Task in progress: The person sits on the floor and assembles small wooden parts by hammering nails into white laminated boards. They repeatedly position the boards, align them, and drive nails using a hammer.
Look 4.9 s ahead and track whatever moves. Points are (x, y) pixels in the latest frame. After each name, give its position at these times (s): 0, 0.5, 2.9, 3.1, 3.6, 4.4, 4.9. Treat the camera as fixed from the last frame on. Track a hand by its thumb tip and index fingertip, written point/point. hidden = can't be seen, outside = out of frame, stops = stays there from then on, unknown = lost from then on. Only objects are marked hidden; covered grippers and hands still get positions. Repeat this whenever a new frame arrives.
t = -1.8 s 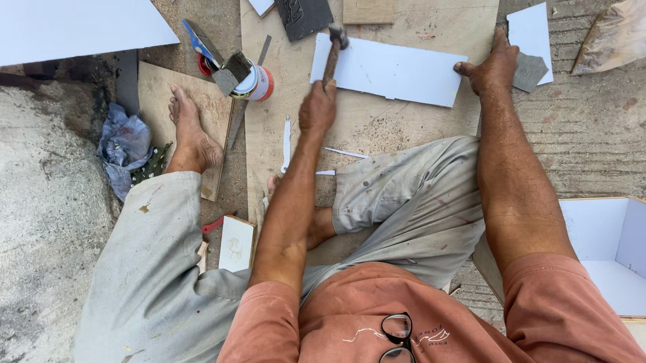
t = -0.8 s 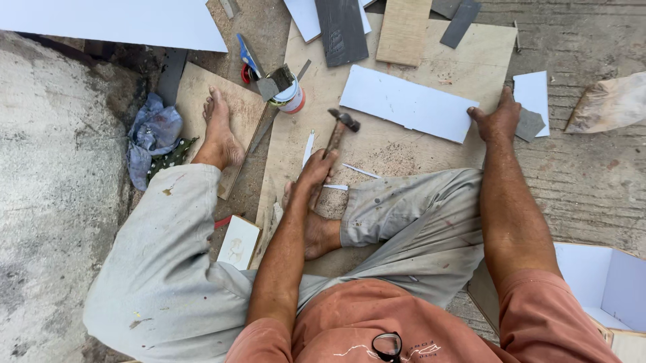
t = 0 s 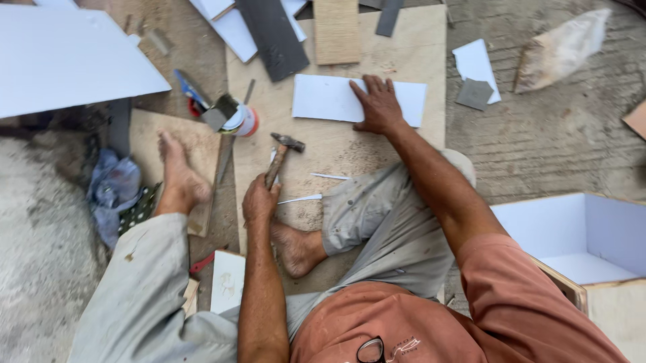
hammer with wooden handle: (276, 167) (276, 168) (287, 140) stops
white laminated board: (358, 100) (427, 95) (484, 116) stops
bare brown plywood board: (336, 30) (336, 30) (378, 135) stops
long white laminate sheet with dark grey back: (273, 37) (273, 37) (273, 37) (273, 37) (273, 37) (304, 38) (360, 39)
left hand: (281, 183)/(265, 171) (284, 180)/(269, 172) (354, 142)/(387, 116) (361, 135)/(364, 90) (272, 66)/(261, 67) (297, 99)/(279, 91) (321, 147)/(318, 131)
right hand: (353, 132)/(348, 78) (428, 130)/(412, 73) (424, 32)/(430, 32) (420, 35)/(425, 39) (401, 24)/(407, 12) (352, 65)/(378, 27) (358, 55)/(382, 20)

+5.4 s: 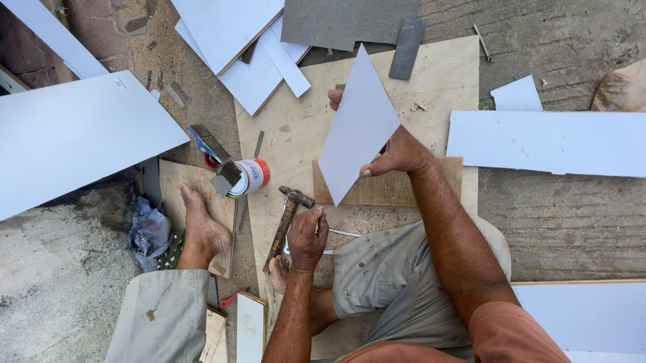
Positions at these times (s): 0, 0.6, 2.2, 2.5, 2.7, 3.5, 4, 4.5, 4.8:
white laminated board: (552, 142) (552, 142) (579, 176) (472, 162) stops
long white laminate sheet with dark grey back: (358, 123) (386, 125) (368, 173) (391, 182) (390, 183) (394, 184) (390, 183) (399, 183) (402, 181)
left hand: (322, 215)/(319, 207) (318, 201)/(304, 192) (352, 216)/(356, 152) (370, 221)/(390, 159) (373, 224)/(393, 163) (373, 224)/(391, 163) (370, 217)/(386, 163) (368, 211)/(383, 162) (369, 208)/(386, 162)
right hand: (363, 177)/(344, 94) (409, 169)/(377, 78) (509, 163)/(534, 138) unknown

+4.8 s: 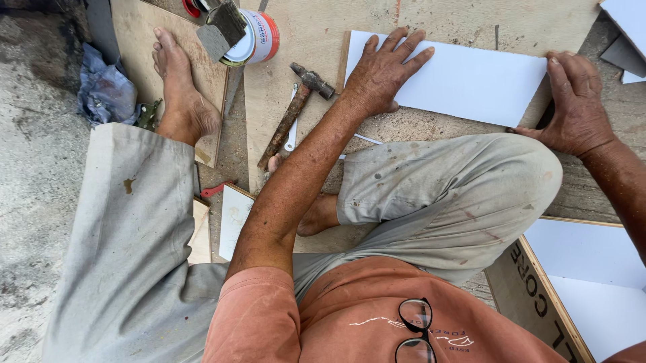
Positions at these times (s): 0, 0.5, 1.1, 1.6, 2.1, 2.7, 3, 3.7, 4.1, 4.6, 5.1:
long white laminate sheet with dark grey back: (444, 79) (441, 72) (443, 69) (442, 71) (437, 69) (440, 69) (435, 73) (428, 78) (435, 73) (433, 71) (439, 77)
left hand: (393, 108)/(436, 48) (412, 66)/(444, 40) (421, 68)/(446, 41) (408, 69)/(445, 41) (401, 104)/(402, 72) (403, 94)/(377, 53) (397, 96)/(372, 48) (387, 71)/(372, 30) (384, 74)/(373, 35) (395, 92)/(387, 57) (315, 80)/(288, 54)
right hand: (505, 138)/(535, 47) (512, 137)/(533, 50) (510, 134)/(532, 48) (512, 138)/(528, 52) (504, 135)/(526, 48) (508, 133)/(529, 49) (503, 136)/(524, 50) (405, 118)/(391, 64) (450, 118)/(441, 67) (454, 115)/(448, 61) outside

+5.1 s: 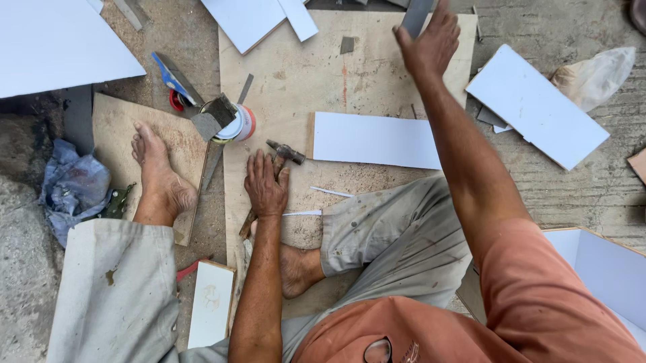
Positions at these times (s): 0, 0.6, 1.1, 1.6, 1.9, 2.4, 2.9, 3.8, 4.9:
small white laminate strip with dark grey back: (417, 15) (417, 18) (407, 23) (338, 131) (325, 151) (328, 153) (328, 150) (329, 151) (334, 161)
left hand: (293, 150)/(267, 133) (292, 153)/(268, 142) (291, 146)/(269, 135) (314, 138)/(327, 136) (322, 143)/(336, 138) (320, 149)/(339, 130) (318, 138)/(338, 125) (324, 145)/(329, 131) (343, 161)/(310, 126)
right hand: (391, 26)/outside (408, 11)/outside outside (354, 98)/(352, 81) (332, 118)/(328, 101) (330, 120)/(323, 106) (331, 118)/(324, 103) (330, 122)/(321, 105) (315, 164)/(307, 123)

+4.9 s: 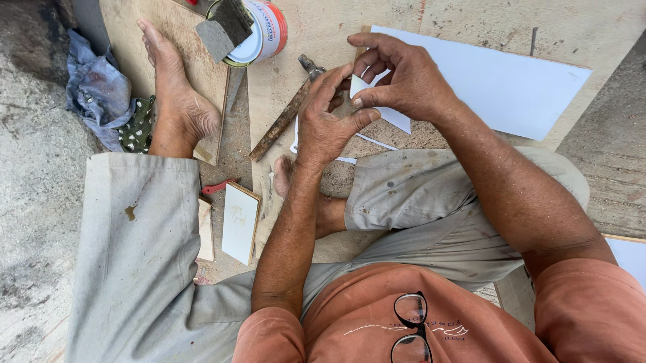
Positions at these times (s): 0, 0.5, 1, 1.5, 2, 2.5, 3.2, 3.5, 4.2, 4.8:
small white laminate strip with dark grey back: (382, 105) (380, 102) (378, 99) (375, 97) (365, 90) (361, 76) (366, 70) (345, 56) (352, 64) (353, 66)
left hand: (391, 112)/(355, 49) (378, 100)/(359, 51) (384, 104)/(356, 42) (387, 110)/(362, 48) (382, 103)/(354, 40) (362, 102)/(321, 41) (373, 81)/(356, 37) (355, 69)/(324, 29) (367, 75)/(333, 48) (370, 81)/(338, 54)
right hand: (354, 104)/(355, 39) (373, 68)/(363, 43) (374, 70)/(359, 47) (379, 68)/(366, 29) (372, 80)/(360, 26) (383, 81)/(360, 49) (393, 68)/(361, 41) (414, 42)/(401, 2) (396, 45)/(398, 44) (398, 49)/(400, 45)

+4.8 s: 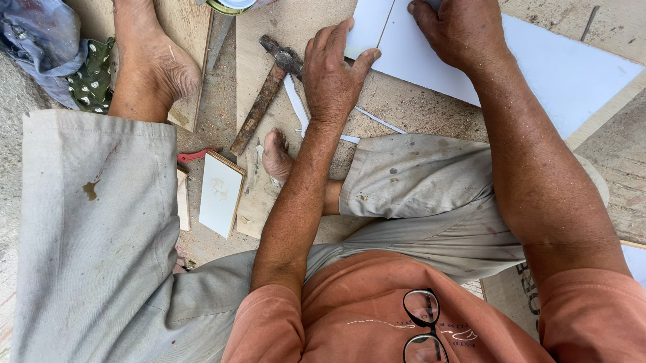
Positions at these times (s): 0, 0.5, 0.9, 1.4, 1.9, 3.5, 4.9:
hammer with wooden handle: (262, 100) (262, 100) (262, 100) (262, 100) (262, 100) (262, 100) (289, 123)
small white laminate strip with dark grey back: (367, 25) (366, 29) (367, 29) (367, 30) (368, 28) outside (378, 25)
left hand: (385, 47)/(351, 8) (379, 47)/(355, 9) (374, 49)/(357, 12) (374, 49)/(358, 16) (373, 49)/(355, 19) outside (322, 95)/(307, 65)
right hand: (419, 9)/(422, 5) (417, 7)/(421, 10) (417, 6)/(419, 10) (415, 6)/(419, 9) (413, 6)/outside (410, 9)/outside unknown

